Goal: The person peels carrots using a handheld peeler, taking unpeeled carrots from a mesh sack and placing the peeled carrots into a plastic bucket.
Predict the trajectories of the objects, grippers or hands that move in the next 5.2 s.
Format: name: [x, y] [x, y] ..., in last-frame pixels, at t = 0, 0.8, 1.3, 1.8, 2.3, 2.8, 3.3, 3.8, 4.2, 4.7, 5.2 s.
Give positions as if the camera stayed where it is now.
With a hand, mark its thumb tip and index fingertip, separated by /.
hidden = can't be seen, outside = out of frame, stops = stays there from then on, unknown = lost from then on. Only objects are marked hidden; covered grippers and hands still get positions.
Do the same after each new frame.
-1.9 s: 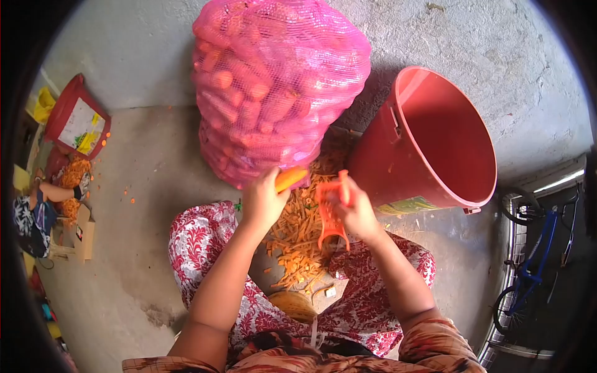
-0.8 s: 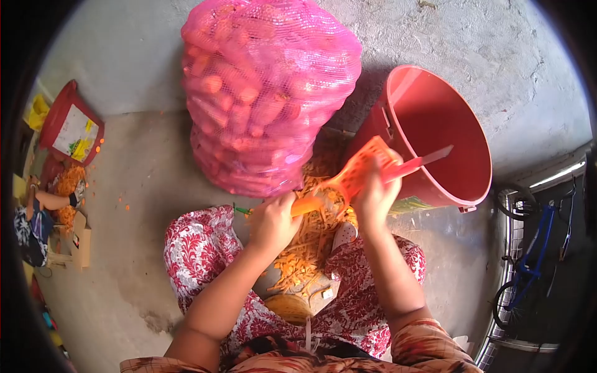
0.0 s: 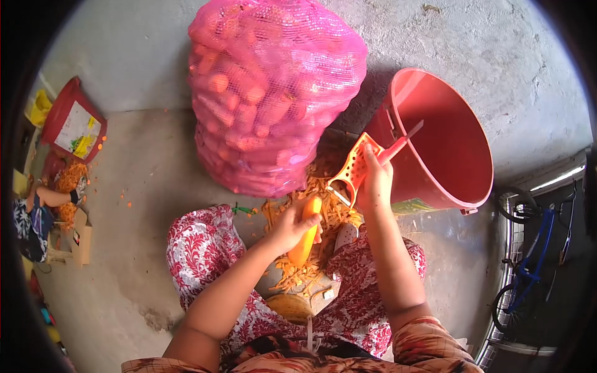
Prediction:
carrot: [305, 232] [300, 255] [300, 245] [297, 252] [288, 220] [267, 192] [284, 180] [297, 199] [304, 224] [309, 198] [282, 186]
orange plastic peeler: [354, 168] [359, 166] [341, 178] [326, 188] [342, 180] [317, 210] [318, 217] [326, 190] [323, 185] [365, 162] [329, 230]
red-handled knife: [399, 144] [398, 135] [381, 143] [361, 168] [377, 151] [342, 181] [332, 195] [369, 160] [359, 164] [411, 145] [324, 199]
left hand: [320, 217]/[319, 211] [322, 264]/[314, 256] [320, 252]/[319, 235] [317, 252]/[322, 232] [271, 179]/[290, 197] [228, 168]/[259, 177] [266, 167]/[290, 170] [288, 182]/[309, 190] [294, 186]/[319, 203] [310, 221]/[302, 199] [286, 198]/[271, 191]
right hand: [368, 146]/[364, 144] [367, 136]/[362, 139] [349, 149]/[348, 148] [337, 165]/[345, 163] [351, 154]/[348, 154] [325, 183]/[312, 185] [315, 194]/[302, 202] [341, 161]/[338, 164] [341, 161]/[344, 162] [389, 140]/[386, 141] [320, 214]/[322, 208]

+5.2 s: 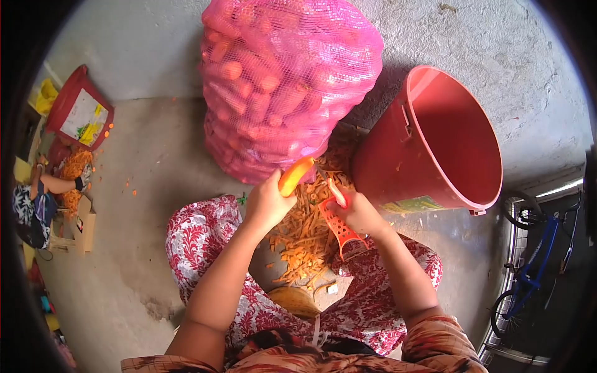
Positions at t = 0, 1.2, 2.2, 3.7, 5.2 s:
carrot: [293, 177] [308, 198] [327, 210] [322, 220] [322, 222]
orange plastic peeler: [340, 225] [342, 209] [352, 174] [362, 170] [350, 181]
red-handled knife: [336, 192] [362, 166] [386, 152] [407, 148] [381, 158]
left hand: [297, 190]/[282, 181] [320, 208]/[318, 192] [332, 227]/[330, 204] [334, 237]/[335, 225] [341, 230]/[336, 223]
right hand: [332, 208]/[333, 201] [342, 180]/[334, 181] [368, 154]/[371, 154] [383, 150]/[382, 151] [363, 159]/[365, 158]

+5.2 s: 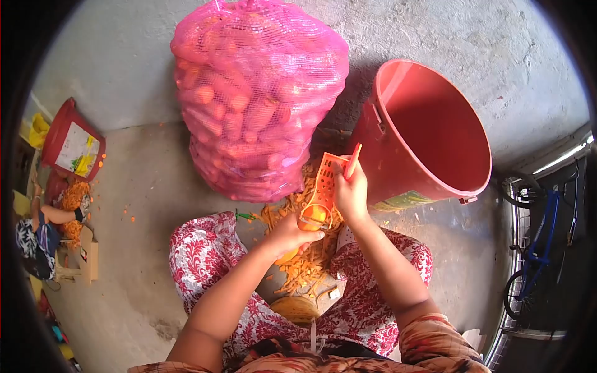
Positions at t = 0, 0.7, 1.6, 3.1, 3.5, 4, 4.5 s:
carrot: [304, 229] [336, 237] hidden hidden hidden hidden hidden
carrot: hidden hidden hidden [227, 161] [250, 191] [278, 179] [310, 193]
orange plastic peeler: [326, 187] [340, 215] [334, 252] [340, 219] [332, 218] [332, 186] [337, 180]
red-handled knife: [354, 160] [324, 181] [292, 233] [319, 184] [323, 181] [346, 171] [358, 160]
left hand: [323, 235]/[318, 229] [334, 260]/[334, 229] [221, 53]/[219, 54] [172, 129]/[198, 109] [211, 175]/[221, 173] [243, 173]/[262, 168] [303, 186]/[324, 197]
right hand: [336, 164]/[338, 163] [333, 194]/[340, 191] [320, 236]/[315, 232] [330, 199]/[331, 192] [328, 196]/[326, 191] [332, 166]/[318, 162] [340, 157]/[325, 158]

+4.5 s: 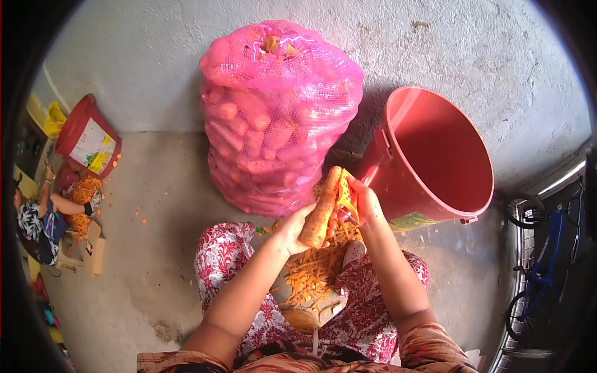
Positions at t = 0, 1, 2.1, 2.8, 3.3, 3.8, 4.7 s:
carrot: [323, 208] [318, 228] [328, 223] [309, 237] [314, 216] [315, 222] [314, 224]
orange plastic peeler: [347, 198] [328, 201] [379, 166] [315, 210] [365, 175] [362, 174] [356, 179]
red-handled knife: [367, 181] [367, 173] [415, 154] [349, 181] [413, 156] [401, 163] [396, 163]
left hand: [317, 202]/[335, 213] [317, 199]/[331, 201] [316, 214]/[332, 228] [304, 205]/[320, 208] [303, 207]/[321, 217] stops
right hand: [351, 178]/[337, 178] [343, 176]/[344, 175] [404, 148]/[407, 152] [326, 188]/[328, 183] [385, 153]/[383, 149] [369, 163]/[378, 159] [364, 165]/[371, 162]

